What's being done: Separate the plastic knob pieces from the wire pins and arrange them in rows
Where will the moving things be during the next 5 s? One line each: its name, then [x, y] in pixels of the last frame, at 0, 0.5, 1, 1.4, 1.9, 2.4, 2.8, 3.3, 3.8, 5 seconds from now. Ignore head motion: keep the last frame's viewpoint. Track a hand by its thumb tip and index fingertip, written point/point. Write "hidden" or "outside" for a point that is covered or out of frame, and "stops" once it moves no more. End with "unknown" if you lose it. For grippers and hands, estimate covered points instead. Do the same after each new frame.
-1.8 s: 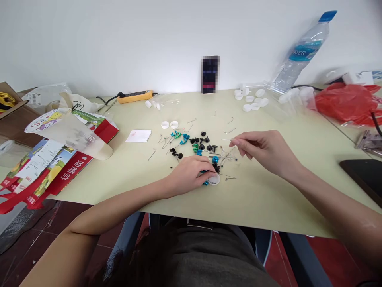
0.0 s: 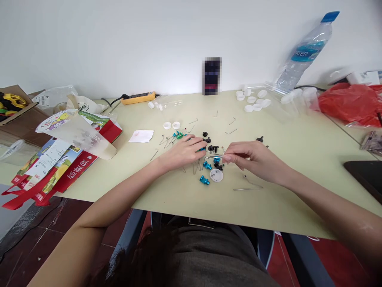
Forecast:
silver hex key: [217, 155] [216, 155] [216, 156] [215, 157] [215, 155] [215, 157] [215, 156] [217, 156] [215, 163] [217, 156]
blue knob piece: [202, 149] [195, 146] [207, 154] [206, 155] [208, 156] [208, 154] [205, 164] hidden hidden hidden
left hand: [200, 152]/[203, 155] [195, 148]/[201, 147] [211, 159]/[209, 154] [213, 164]/[206, 155] [210, 156]/[220, 153] [212, 158]/[216, 158] [212, 154]/[212, 166] [214, 158]/[214, 166] [213, 159]/[215, 164] [211, 158]/[213, 162]
right hand: [224, 158]/[228, 165] [227, 151]/[227, 160] [224, 160]/[218, 162] [222, 161]/[221, 167] [223, 159]/[221, 165] [220, 158]/[221, 170] [220, 165]/[216, 161] [221, 163]/[219, 172] [219, 160]/[216, 176] [221, 155]/[220, 174]

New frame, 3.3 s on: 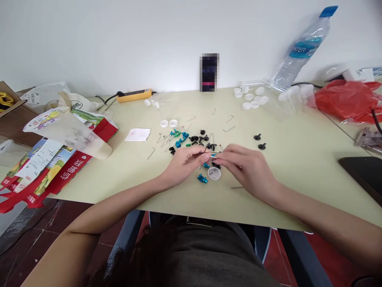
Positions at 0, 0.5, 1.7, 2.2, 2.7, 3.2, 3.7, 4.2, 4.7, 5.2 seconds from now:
silver hex key: [215, 154] [213, 161] [215, 154] [222, 165] [216, 162] [213, 156] [230, 156] [228, 153] [227, 151] [226, 147]
blue knob piece: [206, 166] [206, 166] [206, 166] [206, 166] [206, 166] [206, 166] [202, 160] [198, 154] [195, 150] [194, 157]
blue knob piece: hidden hidden hidden hidden [204, 165] [199, 161] [201, 160] [203, 158] stops
left hand: [212, 157]/[212, 165] [211, 157]/[212, 162] [209, 156]/[211, 160] [204, 162]/[210, 162] [213, 157]/[213, 169] [209, 153]/[208, 161] [217, 170]/[219, 174] [219, 164]/[221, 167] [203, 153]/[201, 152] [178, 137]/[178, 141]
right hand: [219, 161]/[217, 170] [217, 159]/[214, 175] [219, 153]/[218, 173] [222, 144]/[219, 171] [218, 167]/[232, 173] [218, 159]/[227, 168] [230, 159]/[251, 165] [231, 147]/[236, 157] [228, 145]/[233, 153] [228, 141]/[232, 150]

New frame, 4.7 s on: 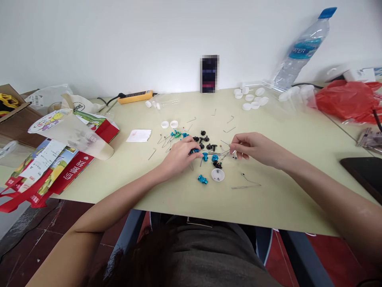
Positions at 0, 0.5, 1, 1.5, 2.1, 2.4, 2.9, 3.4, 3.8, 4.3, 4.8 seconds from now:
silver hex key: [227, 151] [226, 148] [220, 152] [220, 151] [212, 165] [211, 172] [212, 186] [211, 182] [207, 184] [208, 184] [209, 170]
blue knob piece: [186, 136] [186, 136] [186, 136] [192, 135] [204, 160] [200, 173] [202, 181] [201, 184] [195, 183] [190, 185] [193, 173]
left hand: [203, 154]/[202, 153] [179, 138]/[178, 142] [176, 142]/[181, 144] [183, 130]/[183, 133] [199, 151]/[200, 158] [197, 159]/[195, 165] [200, 174]/[198, 181] [204, 165]/[202, 165] [199, 172]/[198, 180] [184, 183]/[188, 168] [198, 181]/[200, 175]
right hand: [229, 145]/[234, 154] [228, 142]/[232, 150] [225, 148]/[229, 156] [228, 147]/[230, 153] [219, 170]/[230, 175] [217, 175]/[228, 182] [219, 189]/[233, 195] [217, 183]/[231, 189] [213, 188]/[223, 192] [211, 184]/[213, 191] [222, 174]/[219, 176]

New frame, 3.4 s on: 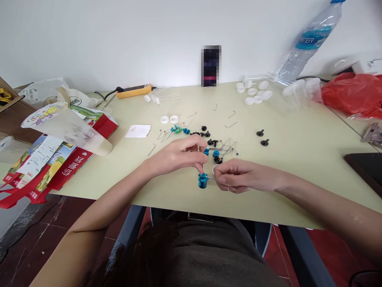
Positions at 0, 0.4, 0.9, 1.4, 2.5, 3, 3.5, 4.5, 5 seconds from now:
silver hex key: [213, 179] [208, 180] [209, 180] [211, 166] [219, 154] stops
blue knob piece: [202, 180] [196, 180] [191, 182] [194, 169] [207, 159] hidden hidden [206, 163] [211, 164]
left hand: [205, 161]/[203, 161] [200, 168]/[199, 176] [185, 179]/[189, 164] [199, 177]/[201, 172] [217, 149]/[214, 164] [212, 154]/[214, 159] [210, 157]/[214, 160] [216, 153]/[214, 165] [219, 154]/[218, 167]
right hand: [219, 179]/[234, 186] [214, 184]/[225, 188] [213, 180]/[214, 187] [224, 170]/[221, 173] [228, 159]/[223, 164] [223, 150]/[222, 168] [228, 142]/[216, 165] [230, 157]/[218, 152] [230, 163]/[221, 162]

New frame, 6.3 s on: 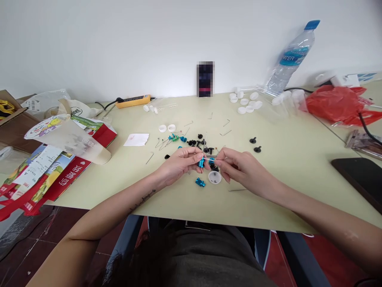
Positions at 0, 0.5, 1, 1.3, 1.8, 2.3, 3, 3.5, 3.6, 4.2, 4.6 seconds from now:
silver hex key: [211, 159] [210, 156] [214, 158] [225, 154] [220, 158] [223, 150] [213, 157] [209, 154] [209, 155] [209, 161] [209, 167]
black knob piece: [177, 158] [177, 158] [177, 158] [177, 158] [177, 158] [174, 158] [171, 158] [198, 152] [200, 156] [203, 159] [201, 170]
left hand: [206, 154]/[207, 160] [207, 157]/[208, 167] [212, 159]/[211, 168] [215, 167]/[213, 174] [213, 162]/[215, 164] [192, 143]/[198, 143] [171, 160]/[176, 158] [197, 153]/[204, 150] [202, 157]/[207, 153] [207, 162]/[208, 160] [210, 163]/[206, 173]
right hand: [218, 162]/[221, 169] [219, 168]/[211, 164] [218, 166]/[215, 171] [235, 161]/[227, 164] [225, 156]/[227, 163] [228, 148]/[230, 155] [222, 155]/[223, 164] [217, 157]/[213, 160] [218, 158]/[211, 158] [213, 164]/[216, 171] [215, 171]/[212, 177]

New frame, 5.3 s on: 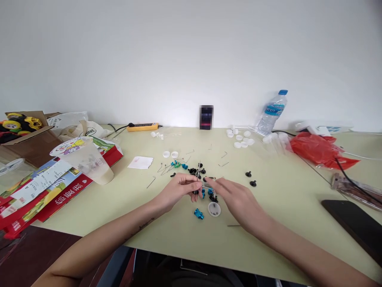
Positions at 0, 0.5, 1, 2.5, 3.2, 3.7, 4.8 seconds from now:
silver hex key: [206, 183] [207, 194] [208, 189] [210, 190] [217, 189] [219, 179] [217, 177]
black knob piece: [196, 191] [198, 201] [198, 197] hidden [200, 193] [187, 191] [184, 189]
green knob piece: [191, 179] [191, 179] [191, 179] [191, 179] [191, 179] [191, 179] [196, 171]
left hand: [203, 184]/[203, 194] [207, 191]/[206, 202] [206, 192]/[206, 202] [206, 187]/[203, 195] [211, 193]/[213, 198] [191, 197]/[190, 193] [196, 175]/[198, 167]
right hand: [220, 189]/[207, 187] [218, 197]/[209, 198] [217, 197]/[211, 200] [213, 194]/[211, 200] [220, 188]/[223, 199] [224, 179]/[225, 188] [224, 180]/[224, 189]

